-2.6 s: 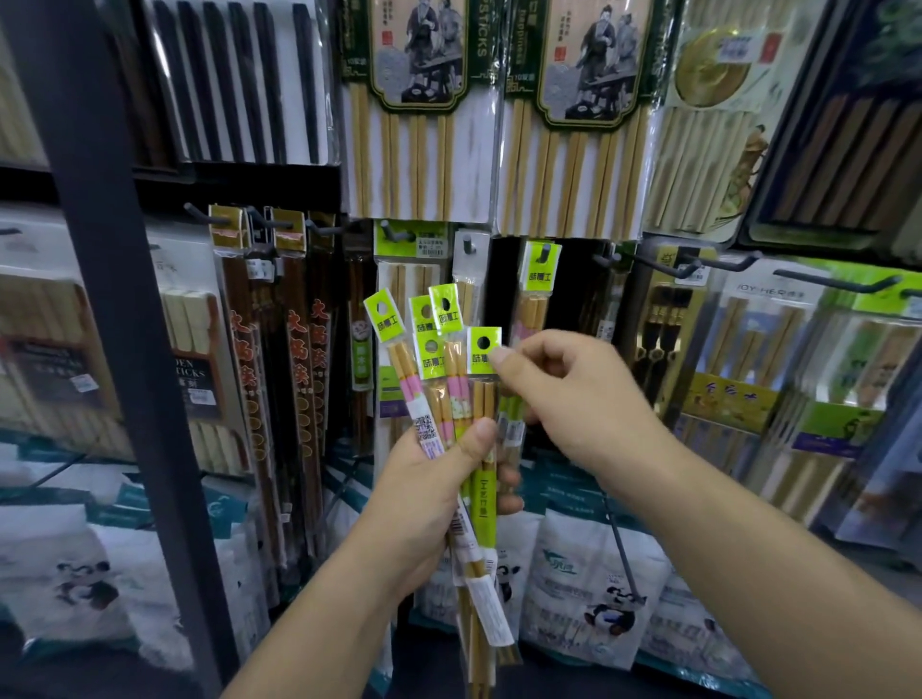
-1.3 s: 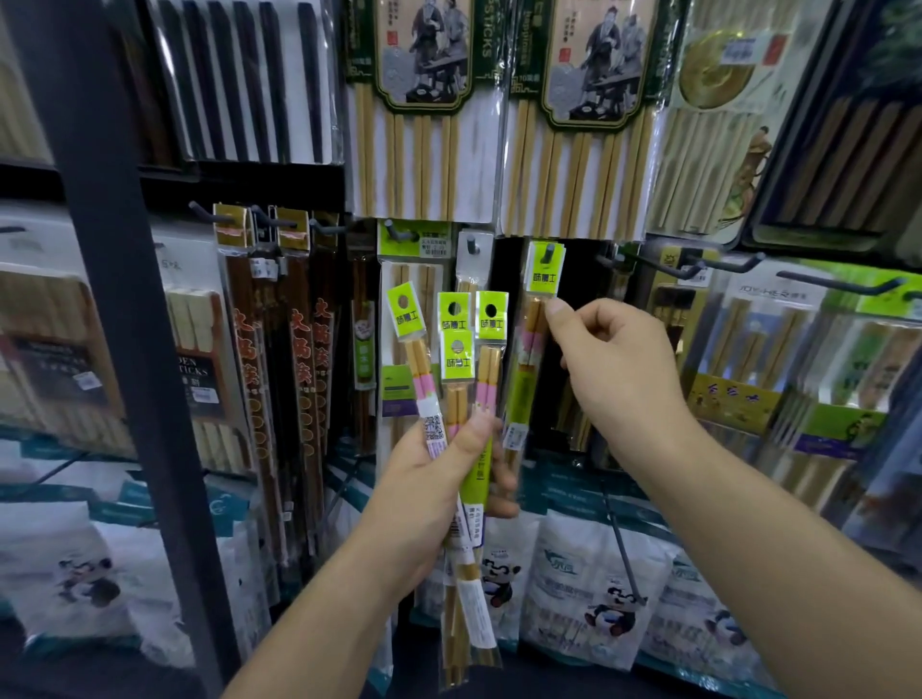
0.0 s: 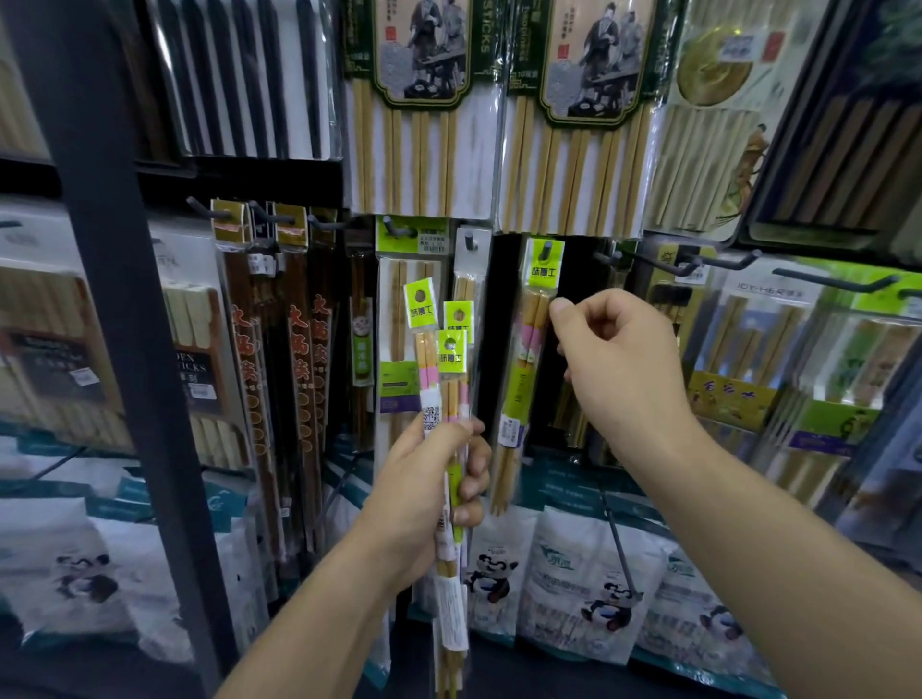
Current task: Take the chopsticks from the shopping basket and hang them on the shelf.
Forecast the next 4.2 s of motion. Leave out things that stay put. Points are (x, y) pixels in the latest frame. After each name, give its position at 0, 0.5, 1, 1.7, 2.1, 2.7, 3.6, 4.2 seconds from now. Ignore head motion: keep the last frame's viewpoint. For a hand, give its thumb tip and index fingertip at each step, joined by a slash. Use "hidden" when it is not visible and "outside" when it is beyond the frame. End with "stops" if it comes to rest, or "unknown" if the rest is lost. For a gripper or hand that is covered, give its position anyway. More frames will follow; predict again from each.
chopstick pack with lime green tag: (455, 512) (482, 501) (511, 415) (532, 407) (527, 373) hidden hidden hidden
chopstick pack with lime green tag: (461, 468) (483, 465) (458, 466) (467, 464) (497, 474) (519, 405) (525, 394) hidden
chopstick pack with lime tag and white QR label: (438, 468) (451, 479) (431, 459) (432, 479) (445, 471) (435, 442) (488, 453) (515, 427)
left hand: (471, 424)/(476, 429) (498, 421)/(504, 431) (465, 400)/(501, 414) (470, 421)/(496, 402) (497, 444)/(499, 410) (457, 397)/(499, 430) (501, 400)/(527, 398) (515, 388)/(532, 382)
right hand: (560, 295)/(563, 336) (477, 367)/(497, 383) (532, 292)/(532, 306) (553, 279)/(551, 325) (515, 330)/(508, 348) (560, 258)/(548, 296) (531, 303)/(518, 320) (557, 262)/(542, 315)

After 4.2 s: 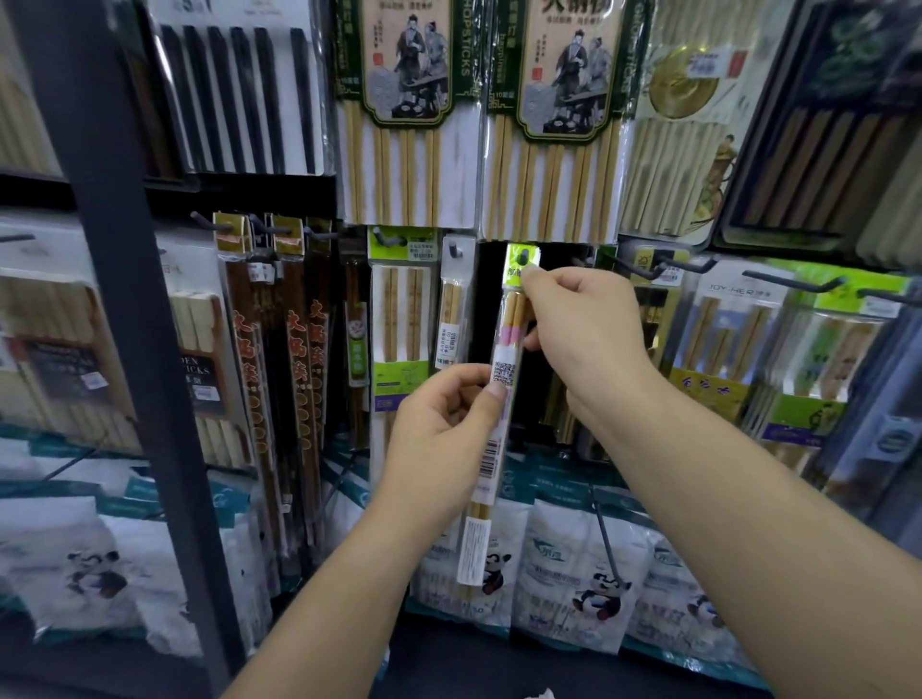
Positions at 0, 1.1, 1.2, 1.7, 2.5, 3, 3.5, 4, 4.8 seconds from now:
chopstick pack with lime tag and white QR label: (496, 421) (510, 373) (511, 372) (507, 372) hidden hidden hidden hidden hidden
left hand: (497, 386)/(512, 380) (516, 300)/(507, 301) (517, 306)/(513, 304) (507, 445)/(481, 411) outside outside outside outside outside
right hand: (535, 268)/(521, 317) (529, 311)/(524, 289) (529, 312)/(522, 293) (539, 464)/(531, 430) outside outside outside outside outside

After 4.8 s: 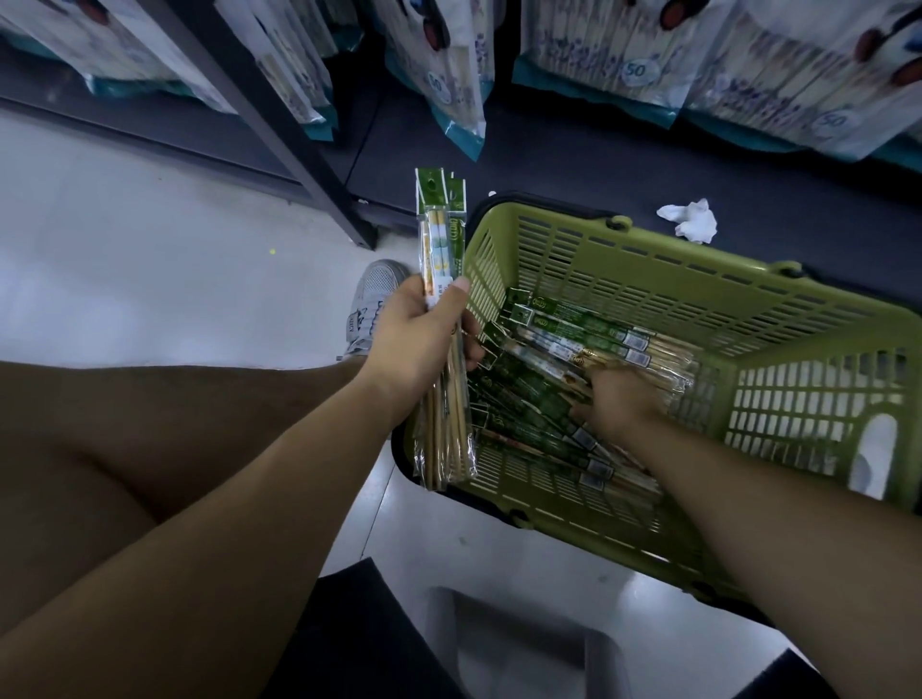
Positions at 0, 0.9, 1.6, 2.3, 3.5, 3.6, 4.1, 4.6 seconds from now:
bunch of dark green chopstick packs: (444, 331) (489, 340) (463, 338) (449, 354) (547, 304) (554, 259) outside hidden
dark green chopstick pack: hidden hidden hidden hidden (611, 255) (622, 216) hidden hidden
chopstick pack with orange pattern: hidden hidden hidden hidden (561, 269) (565, 217) outside hidden
left hand: (461, 278)/(457, 289) (513, 275)/(487, 291) (483, 271)/(474, 285) (473, 292)/(462, 297) (565, 217)/(526, 213) (584, 162)/(536, 167) unknown
right hand: (572, 409)/(591, 384) (549, 347)/(550, 337) (479, 353)/(470, 289) (554, 435)/(573, 384) (562, 296)/(584, 246) (575, 257)/(596, 199) unknown

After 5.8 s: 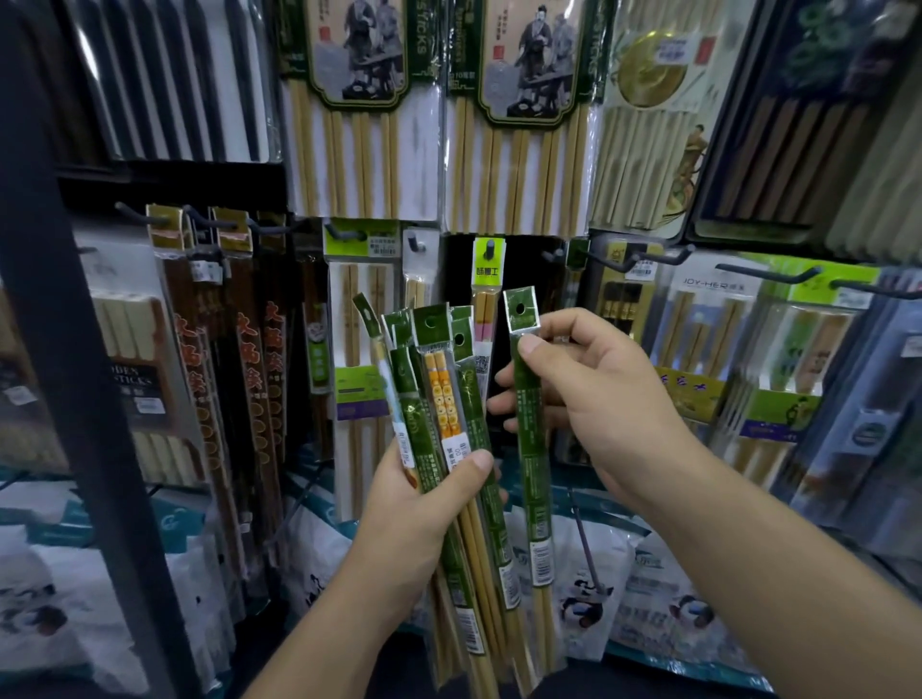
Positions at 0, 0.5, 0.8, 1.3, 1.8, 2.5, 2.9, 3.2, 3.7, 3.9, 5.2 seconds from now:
bunch of dark green chopstick packs: (454, 490) (452, 489) (449, 488) (450, 496) (452, 497) (437, 492) (437, 493) (444, 495) (440, 499) (439, 491) (453, 453)
dark green chopstick pack: (534, 476) (546, 410) (540, 409) (521, 380) (544, 395) hidden hidden hidden hidden hidden hidden
dark green chopstick pack: (490, 497) (491, 495) (486, 494) (485, 503) (492, 504) (537, 403) (530, 389) (533, 396) stops
chopstick pack with orange pattern: (462, 490) (462, 489) (460, 489) (462, 489) (467, 490) (461, 484) (462, 485) (474, 480) (495, 468) (515, 438) (562, 436)
chopstick pack with red band: hidden hidden hidden hidden hidden hidden hidden hidden (471, 484) (468, 483) (486, 453)
left hand: (491, 448)/(469, 431) (482, 462)/(458, 441) (479, 464)/(458, 443) (482, 463)/(461, 443) (491, 468)/(473, 438) (476, 457)/(465, 451) (483, 447)/(463, 445) (496, 458)/(472, 424) (477, 429)/(462, 404) (473, 438)/(463, 419) (491, 403)/(474, 386)
right hand: (527, 338)/(523, 350) (572, 268)/(552, 289) (569, 264)/(550, 286) (565, 286)/(567, 299) (488, 355)/(485, 371) (572, 258)/(566, 300) (570, 277)/(563, 303) (453, 391)/(465, 396) (472, 379)/(474, 384) (520, 325)/(521, 341) (555, 276)/(553, 330)

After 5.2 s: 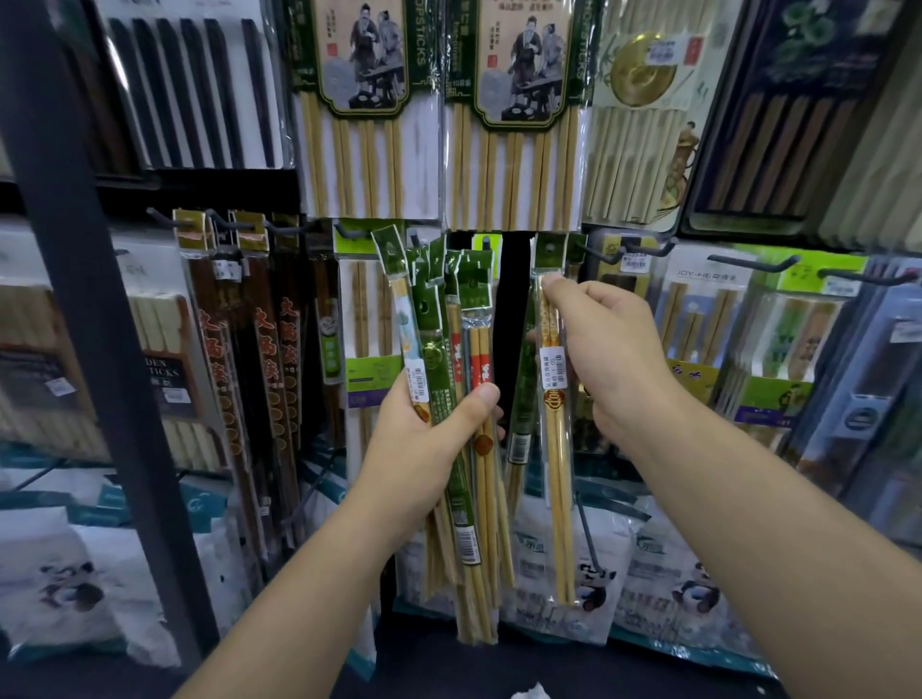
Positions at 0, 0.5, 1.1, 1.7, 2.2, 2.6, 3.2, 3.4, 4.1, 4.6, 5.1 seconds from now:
bunch of dark green chopstick packs: (454, 432) (456, 409) (462, 420) (460, 424) (462, 426) (454, 422) (457, 413) (459, 407) (464, 405) (465, 410) (461, 414)
chopstick pack with orange pattern: (556, 418) (558, 416) (568, 428) (564, 423) (529, 390) hidden hidden hidden hidden hidden hidden
chopstick pack with red band: (484, 432) (486, 409) (492, 420) (487, 416) (498, 432) (527, 414) (541, 407) (542, 408) (536, 370) hidden hidden
chopstick pack with blue pattern: hidden hidden hidden hidden hidden (480, 409) (486, 395) (487, 395) (498, 400) (504, 418) (541, 408)
left hand: (487, 386)/(474, 372) (488, 359)/(478, 351) (497, 362)/(483, 344) (485, 367)/(476, 361) (511, 390)/(487, 355) (492, 368)/(473, 363) (498, 365)/(484, 359) (499, 369)/(487, 359) (515, 368)/(494, 334) (523, 373)/(496, 337) (507, 373)/(488, 368)
right hand: (548, 268)/(548, 319) (558, 254)/(555, 305) (550, 249)/(565, 314) (557, 258)/(571, 323) (513, 303)/(512, 318) (555, 270)/(532, 303) (562, 247)/(569, 310) (561, 250)/(562, 313) (496, 310)/(500, 312) (501, 305)/(517, 313) (557, 250)/(543, 298)

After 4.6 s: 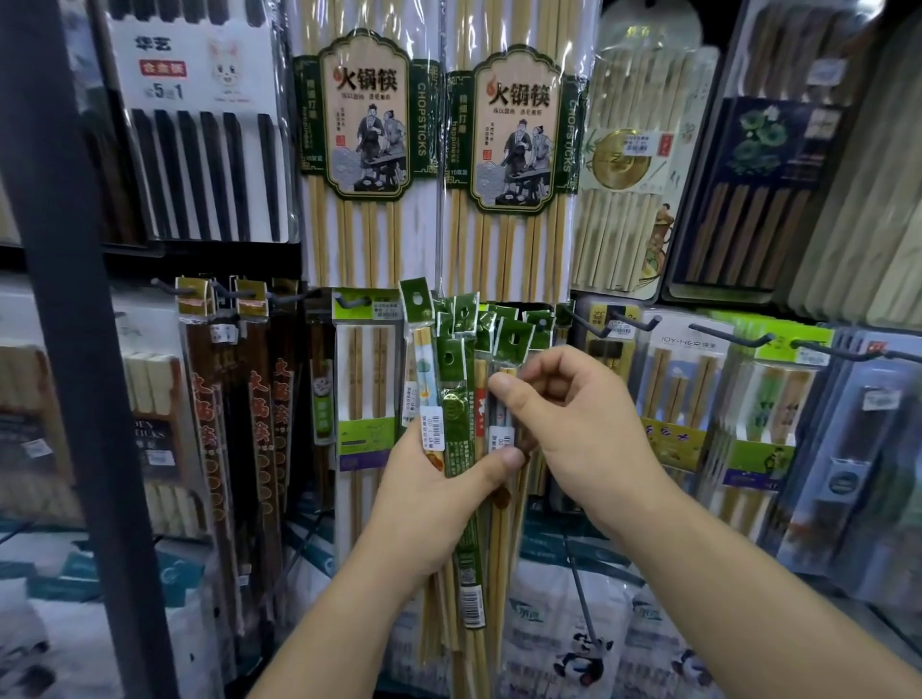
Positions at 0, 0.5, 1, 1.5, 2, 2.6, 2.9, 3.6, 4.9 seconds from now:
chopstick pack with blue pattern: (500, 490) (536, 478) (553, 486) (546, 475) (521, 446) (537, 457) hidden hidden hidden
chopstick pack with blue pattern: hidden (485, 463) (488, 465) (488, 460) (489, 461) (513, 464) (523, 470) (514, 438) (516, 442)
chopstick pack with blue pattern: hidden hidden hidden hidden hidden (486, 471) (470, 473) (482, 475) (535, 478)
left hand: (519, 447)/(491, 407) (503, 445)/(483, 435) (502, 443)/(484, 435) (498, 444)/(485, 434) (508, 447)/(490, 428) (501, 441)/(499, 430) (481, 443)/(472, 445) (496, 448)/(482, 448) (486, 443)/(472, 445)
right hand: (497, 378)/(512, 386) (549, 324)/(536, 368) (550, 327)/(548, 380) (549, 317)/(539, 363) (543, 359)/(551, 391) (541, 334)/(529, 372) (549, 325)/(552, 375) (541, 331)/(540, 372) (551, 334)/(541, 368)

